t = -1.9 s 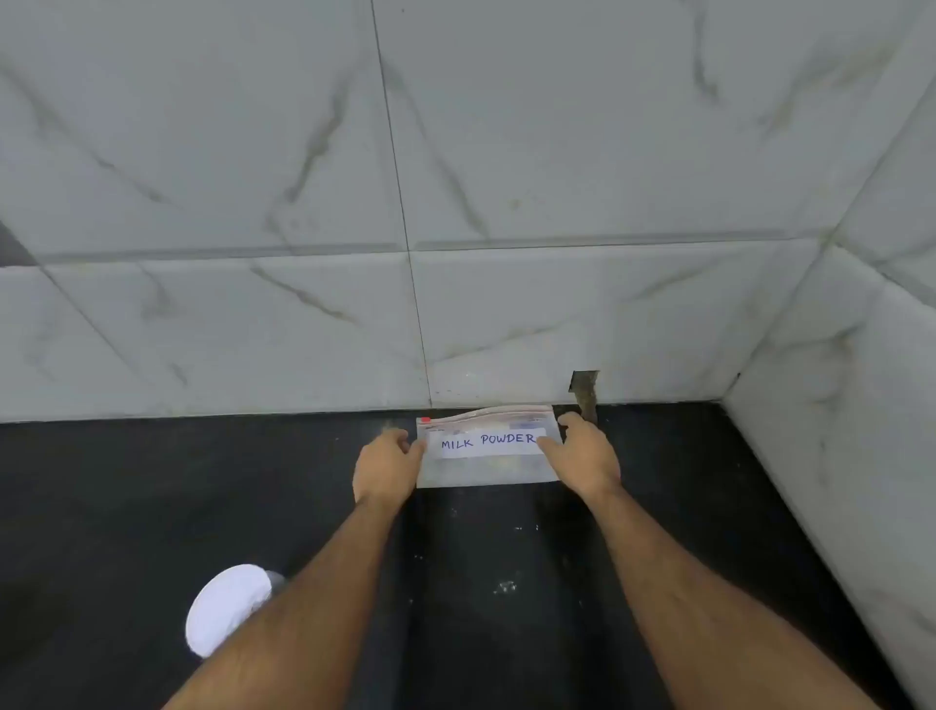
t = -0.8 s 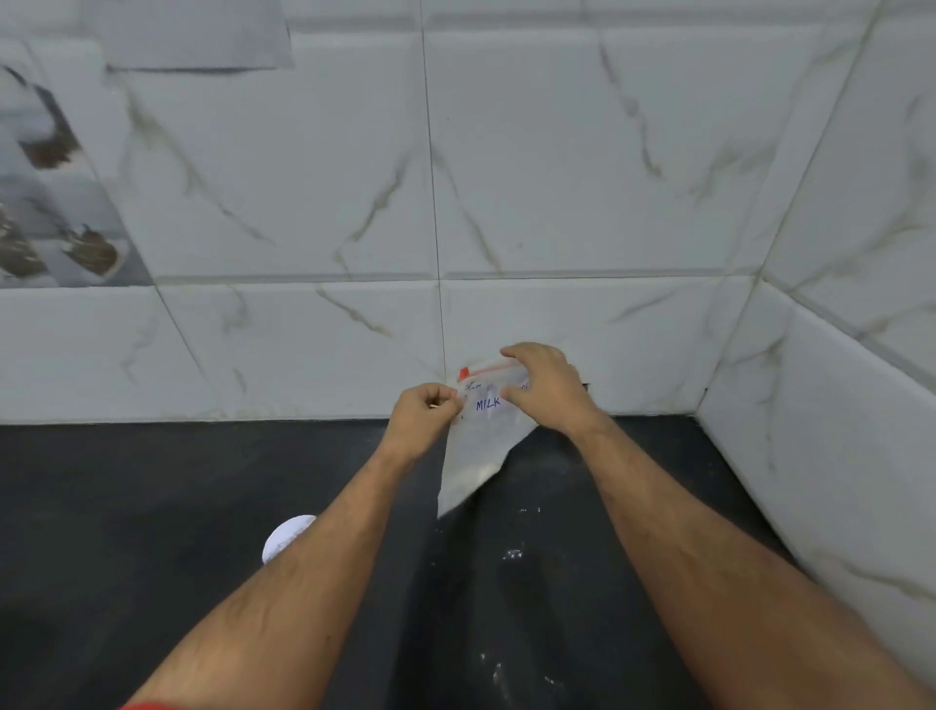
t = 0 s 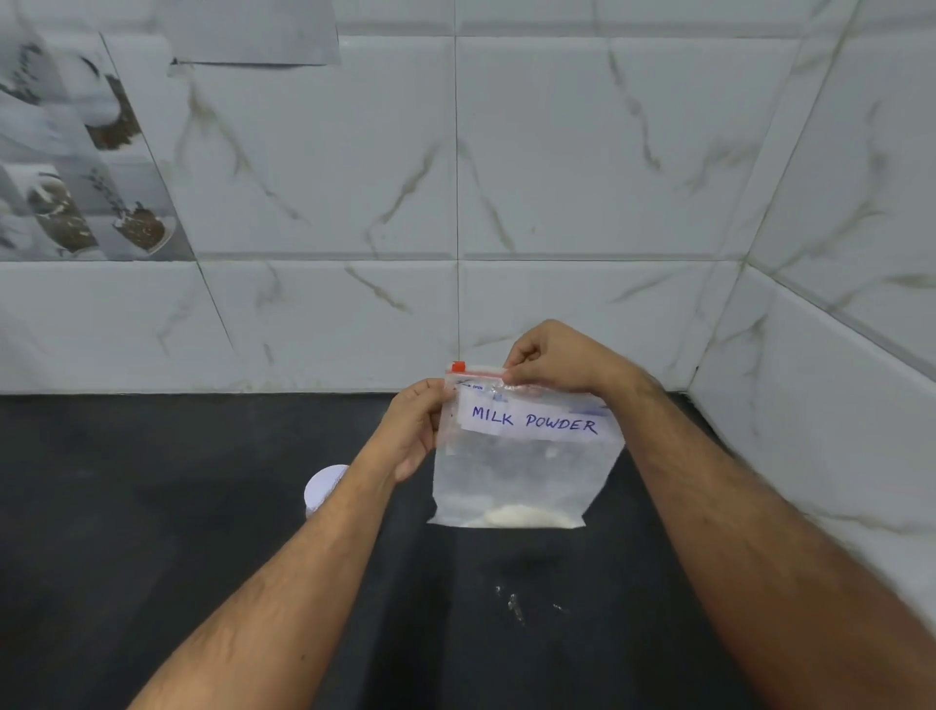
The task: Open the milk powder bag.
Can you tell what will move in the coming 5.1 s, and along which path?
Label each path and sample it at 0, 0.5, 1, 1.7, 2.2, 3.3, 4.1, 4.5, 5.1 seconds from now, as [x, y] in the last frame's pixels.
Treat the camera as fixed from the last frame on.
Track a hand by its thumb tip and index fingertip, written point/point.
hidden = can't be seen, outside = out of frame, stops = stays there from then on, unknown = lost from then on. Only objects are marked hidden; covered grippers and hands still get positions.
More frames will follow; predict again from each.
clear zip bag labelled milk powder: [522, 452] [527, 480] [524, 483] [524, 475] [521, 470] [513, 456] [533, 448] [532, 428] [518, 427]
left hand: [456, 392]/[461, 394] [457, 395]/[466, 401] [456, 393]/[461, 405] [446, 389]/[451, 399] [438, 388]/[444, 398] [433, 380]/[437, 386] [501, 366]/[496, 407] [480, 371]/[468, 388] [524, 362]/[510, 374]
right hand: [507, 379]/[508, 380] [487, 398]/[486, 402] [458, 394]/[469, 403] [495, 391]/[499, 399] [523, 395]/[526, 403] [600, 410]/[607, 418] [535, 391]/[541, 396] [602, 368]/[592, 377] [584, 413]/[581, 419]

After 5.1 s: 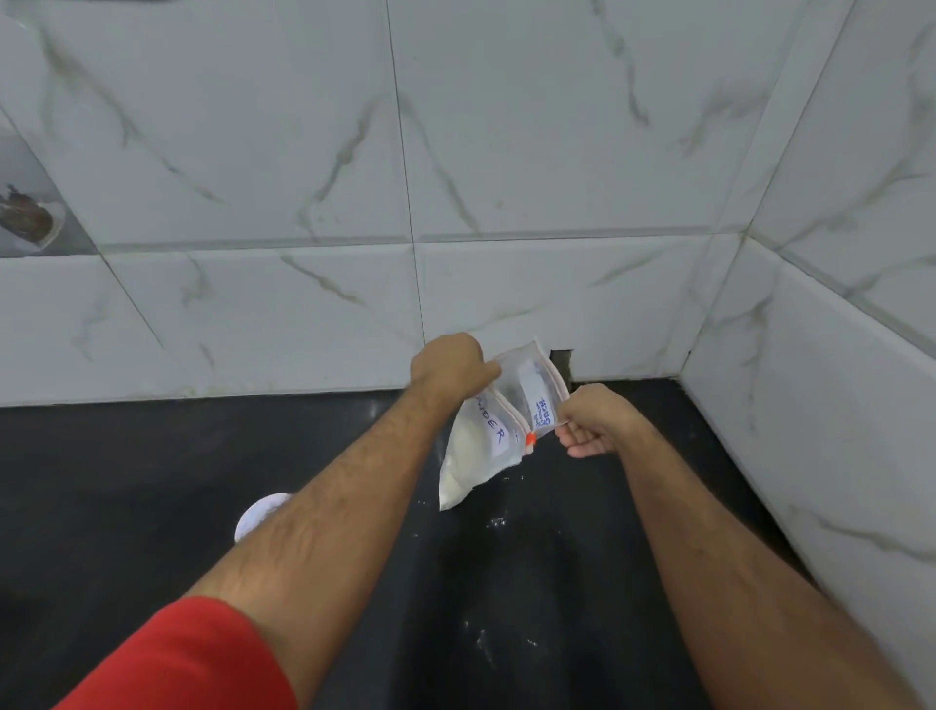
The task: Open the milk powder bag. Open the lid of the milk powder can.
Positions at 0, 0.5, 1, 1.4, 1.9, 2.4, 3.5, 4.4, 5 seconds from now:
clear zip bag labelled milk powder: [494, 425] [530, 444] [545, 462] stops
clear labelled plastic jar: [271, 587] [271, 587] [271, 587] [233, 591] [228, 597] [254, 571] [264, 578] [295, 566] [269, 564]
round white jar lid: [260, 515] [260, 515] [265, 520] [269, 524] [278, 524] [315, 470] [323, 468] [330, 472] [316, 477]
left hand: [489, 365]/[473, 379] [512, 422]/[493, 429] [349, 454]/[342, 447] [272, 540]/[256, 493] [295, 560]/[283, 472] [330, 468]/[333, 464] [360, 438]/[353, 475] [311, 493]/[318, 428] [317, 497]/[309, 409]
right hand: [562, 419]/[558, 425] [584, 445]/[600, 431] [448, 457]/[450, 434] [288, 590]/[319, 504] [312, 592]/[350, 507] [298, 568]/[349, 489] [301, 563]/[363, 476] [320, 560]/[382, 471] [296, 558]/[367, 472]

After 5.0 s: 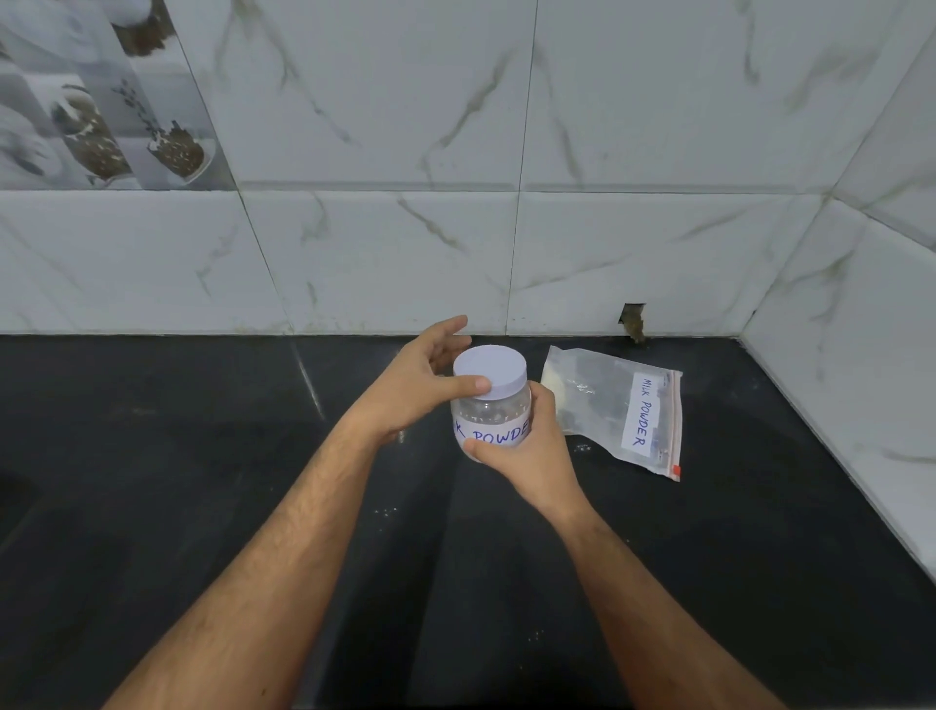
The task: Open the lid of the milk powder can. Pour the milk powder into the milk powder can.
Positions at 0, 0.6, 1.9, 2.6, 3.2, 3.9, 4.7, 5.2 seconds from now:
clear labelled plastic jar: [491, 414] [488, 416] [482, 424] [466, 438] [450, 455] [417, 462] [444, 453] [444, 453]
round white jar lid: [490, 369] [485, 372] [453, 384] [379, 457] [372, 467] [363, 467] stops
left hand: [487, 386]/[466, 320] [489, 401]/[476, 329] [467, 362]/[467, 375] [372, 461]/[369, 453] [363, 454]/[341, 443] [384, 471]/[396, 451] [586, 414]/[592, 394] [620, 428]/[620, 410]
right hand: [462, 439]/[513, 377] [456, 443]/[509, 379] [461, 467]/[496, 408] [453, 482]/[488, 422] [433, 497]/[469, 441] [421, 507]/[452, 431] [660, 422]/[664, 419] [690, 445]/[690, 452]

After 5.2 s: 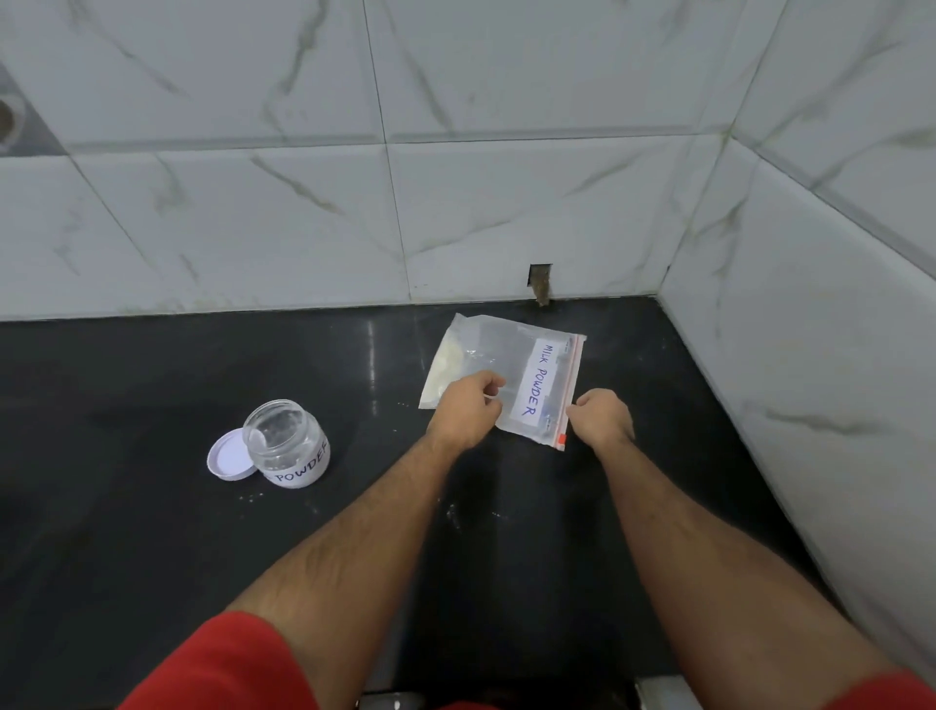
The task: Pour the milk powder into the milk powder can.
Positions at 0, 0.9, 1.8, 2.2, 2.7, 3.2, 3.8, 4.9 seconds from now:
clear zip bag labelled milk powder: [506, 372] [489, 345] [468, 339] [464, 353] [469, 372] [464, 379] [456, 382] [436, 300]
left hand: [492, 400]/[498, 380] [521, 349]/[508, 356] [441, 290]/[449, 304] [394, 296]/[399, 303] [389, 361]/[410, 344] [456, 418]/[397, 299] [417, 355]/[364, 328] [330, 227]/[341, 210]
right hand: [575, 413]/[572, 421] [539, 371]/[522, 356] [483, 296]/[498, 302] [518, 287]/[499, 288] [509, 314]/[477, 314] [485, 326]/[462, 326] [483, 318]/[466, 320] [533, 264]/[493, 265]

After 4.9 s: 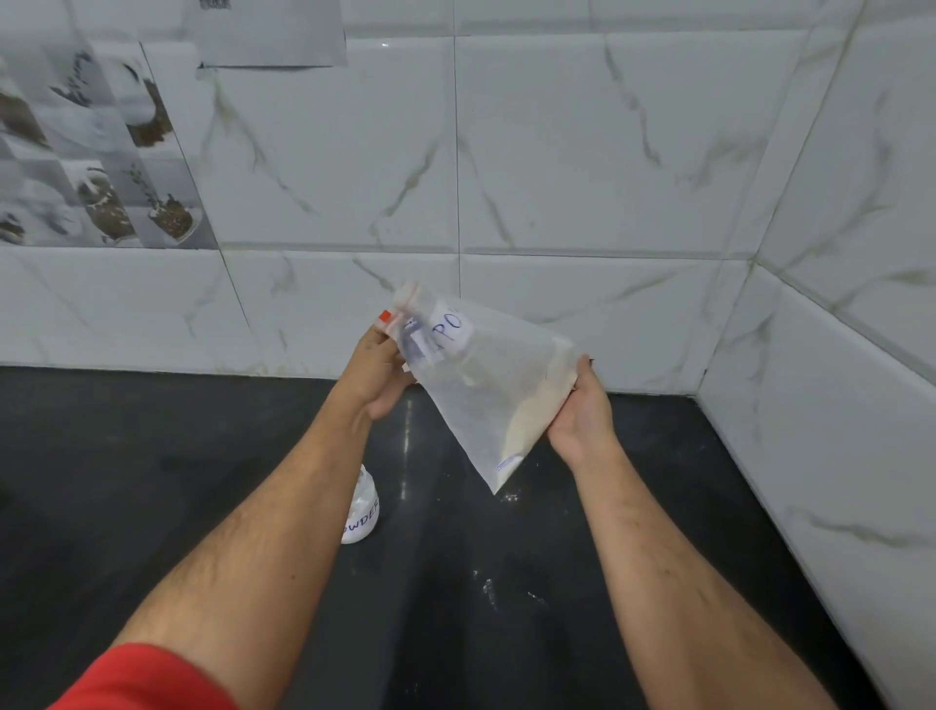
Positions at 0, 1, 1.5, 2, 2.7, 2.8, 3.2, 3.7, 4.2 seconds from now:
clear zip bag labelled milk powder: [490, 381] [465, 388] [457, 384] [516, 373] [540, 325] [529, 331] [473, 346] [395, 379] [365, 408]
left hand: [418, 316]/[427, 304] [403, 347]/[420, 338] [392, 321]/[411, 333] [493, 306]/[497, 317] [518, 253]/[522, 275] [517, 264]/[507, 288] [415, 344]/[400, 340] [326, 408]/[326, 376] [304, 437]/[312, 458]
right hand: [578, 357]/[543, 355] [548, 357]/[556, 360] [544, 369]/[553, 372] [569, 389]/[557, 397] [586, 416]/[503, 397] [596, 418]/[512, 384] [603, 370]/[552, 345] [515, 370]/[488, 364] [437, 356]/[455, 369]

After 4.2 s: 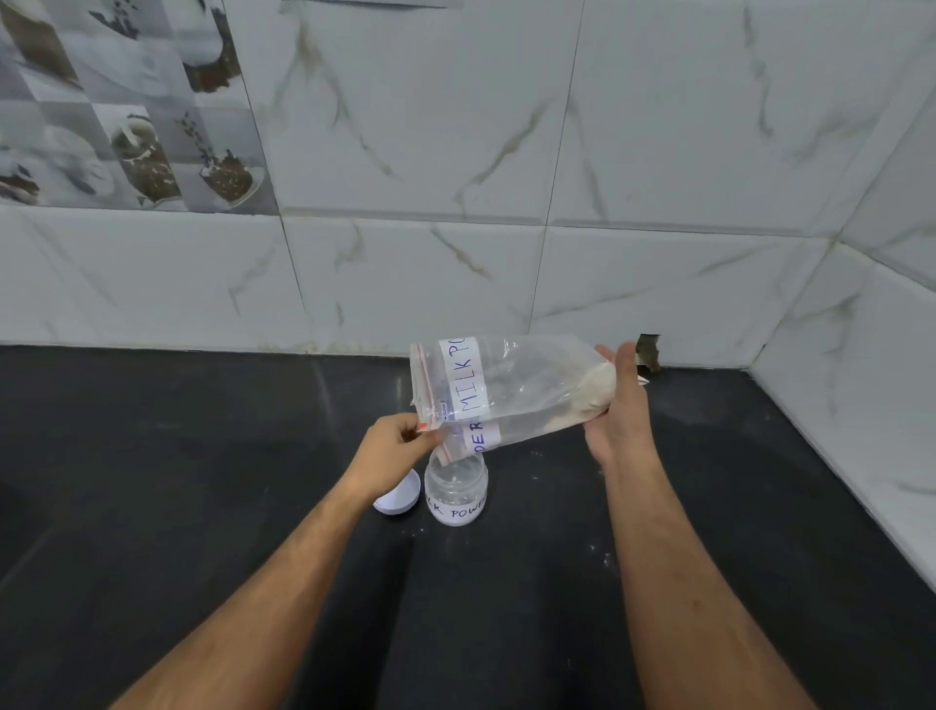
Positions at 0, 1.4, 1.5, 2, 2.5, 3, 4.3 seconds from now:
clear zip bag labelled milk powder: [509, 391] [481, 394] [480, 395] [488, 400] [512, 414] [515, 421] [513, 473]
left hand: [452, 424]/[437, 443] [444, 464]/[435, 471] [444, 465]/[443, 464] [446, 468]/[443, 462] [446, 462]/[439, 457] [440, 464]/[433, 466] [435, 462]/[437, 462]
right hand: [621, 338]/[588, 349] [537, 310]/[543, 316] [534, 310]/[541, 314] [591, 310]/[558, 334] [598, 336]/[559, 379] [547, 366]/[549, 378] [565, 453]/[553, 435]

